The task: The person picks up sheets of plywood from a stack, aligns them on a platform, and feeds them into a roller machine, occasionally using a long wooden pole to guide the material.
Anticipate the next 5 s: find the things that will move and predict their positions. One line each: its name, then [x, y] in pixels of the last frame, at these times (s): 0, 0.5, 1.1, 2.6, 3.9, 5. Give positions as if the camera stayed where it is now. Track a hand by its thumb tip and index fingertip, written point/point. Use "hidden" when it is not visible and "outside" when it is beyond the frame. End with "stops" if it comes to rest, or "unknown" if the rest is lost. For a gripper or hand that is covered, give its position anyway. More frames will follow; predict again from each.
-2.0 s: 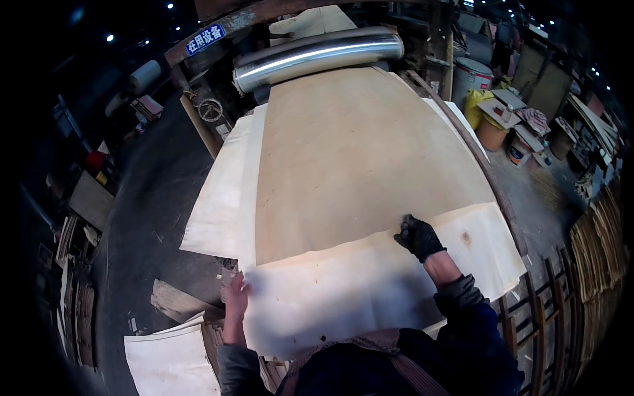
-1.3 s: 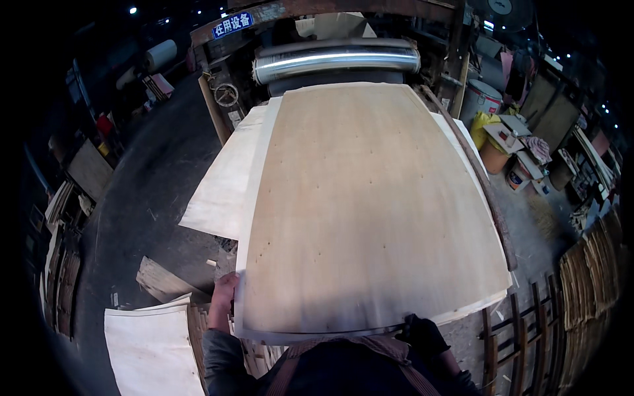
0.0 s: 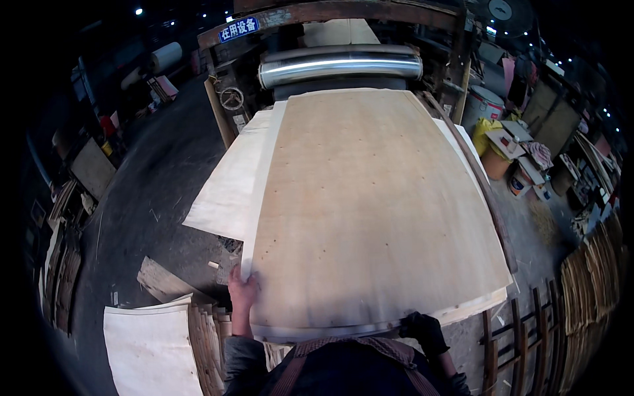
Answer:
tan plywood veneer sheet: [369, 193] [371, 196] [353, 190] stops
long wooden pole: [479, 170] [479, 170] [479, 174] [476, 163] [427, 87] [399, 52]
left hand: [254, 277]/[239, 264] [291, 282]/[279, 267] [301, 285]/[286, 272] [309, 290]/[295, 278] unknown
right hand: [411, 319]/[408, 322] [454, 316]/[446, 314] [502, 269]/[509, 261] [498, 261]/[509, 241] [482, 187]/[461, 181] [425, 101]/[418, 102]

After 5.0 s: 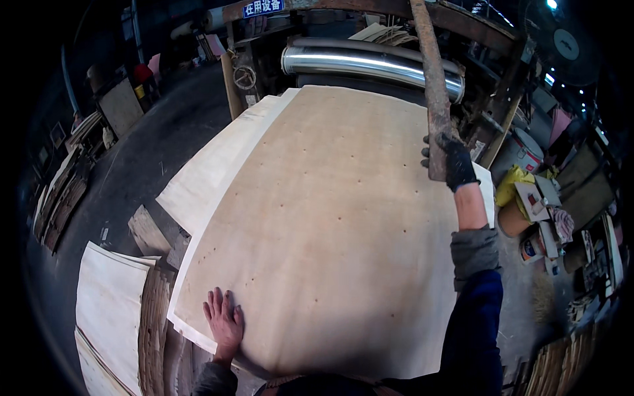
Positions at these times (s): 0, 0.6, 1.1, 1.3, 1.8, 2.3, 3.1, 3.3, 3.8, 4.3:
long wooden pole: [432, 64] [438, 48] [436, 44] [435, 41] [435, 39] [446, 71] [490, 205] [487, 232] [476, 237] [475, 233]
right hand: [440, 135]/[432, 134] [452, 112]/[444, 112] [452, 107]/[443, 108] [451, 107]/[442, 106] [450, 104]/[440, 105] [476, 178]/[467, 173] [487, 361]/[480, 356] [486, 346]/[478, 343] [479, 339]/[476, 335] [481, 345]/[490, 336]

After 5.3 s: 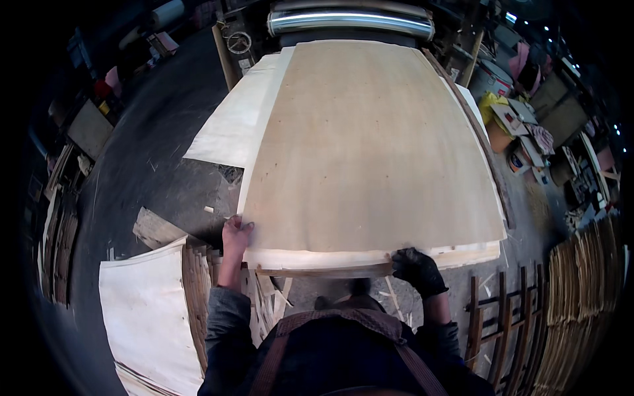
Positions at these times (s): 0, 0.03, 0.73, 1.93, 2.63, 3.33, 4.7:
tan plywood veneer sheet: [369, 137] [368, 137] [360, 134] [352, 59] stops
left hand: [251, 225]/[247, 222] [250, 224]/[246, 221] [240, 224]/[237, 218] [184, 295]/[181, 288] [174, 219]/[176, 212] [158, 185]/[160, 180] [164, 102]/[166, 101]
right hand: [411, 251]/[402, 252] [412, 251]/[402, 252] [412, 228]/[408, 240] [345, 148]/[347, 144] [320, 192]/[329, 179] [332, 193]/[341, 182] [193, 101]/[194, 100]

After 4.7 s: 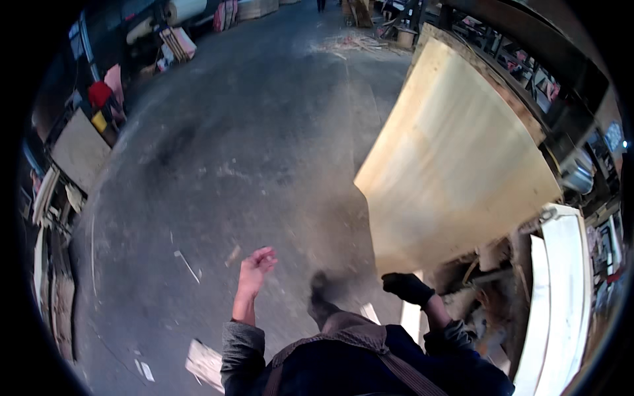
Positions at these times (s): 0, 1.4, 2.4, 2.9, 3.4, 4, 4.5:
left hand: [269, 259]/[271, 250] [254, 116]/[252, 116] [366, 58]/[367, 60] [369, 63]/[368, 65] [424, 66]/[424, 69] [441, 78]/[440, 80] [439, 79]/[438, 82]
right hand: [387, 290]/[385, 284] [340, 114]/[340, 117] [376, 105]/[374, 105] [409, 88]/[409, 90] [409, 95]/[408, 97] [439, 105]/[439, 107] [421, 94]/[421, 96]

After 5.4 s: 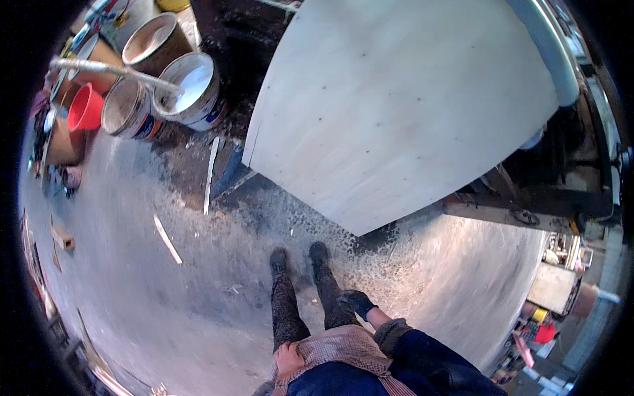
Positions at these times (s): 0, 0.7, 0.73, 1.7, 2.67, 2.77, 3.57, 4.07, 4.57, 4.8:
left hand: [299, 354]/[295, 344] [274, 355]/[274, 345] [274, 355]/[273, 345] [288, 358]/[287, 348] [289, 346]/[288, 337] [284, 344]/[283, 334] [323, 328]/[321, 324] [436, 302]/[435, 296] [501, 272]/[499, 268] [518, 261]/[517, 257]
right hand: [339, 300]/[337, 297] [328, 308]/[326, 306] [329, 309]/[327, 308] [349, 311]/[348, 307] [342, 290]/[338, 285] [347, 290]/[342, 285] [387, 320]/[387, 313] [453, 334]/[451, 333] [506, 302]/[504, 298] [488, 304]/[486, 303]

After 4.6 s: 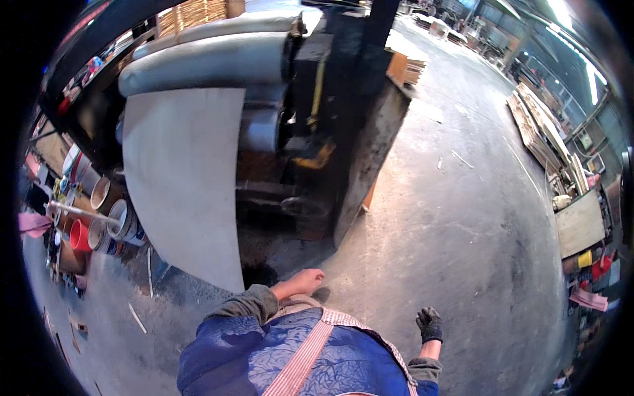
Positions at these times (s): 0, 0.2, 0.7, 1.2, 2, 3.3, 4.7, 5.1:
white veneer sheet: hidden hidden hidden [340, 21] [340, 21] [307, 14] [317, 36] [317, 36]
left hand: [319, 281]/[323, 277] [360, 256]/[362, 253] [414, 204]/[413, 202] [407, 138]/[406, 138] [383, 67]/[381, 67] [314, 14]/[309, 14] [302, 25]/[301, 25] [294, 28]/[295, 29]
right hand: [430, 311]/[429, 307] [414, 322]/[412, 322] [449, 285]/[444, 287] [448, 164]/[448, 164] [427, 108]/[424, 109] [358, 52]/[358, 53] [305, 28]/[304, 28] [294, 29]/[293, 28]

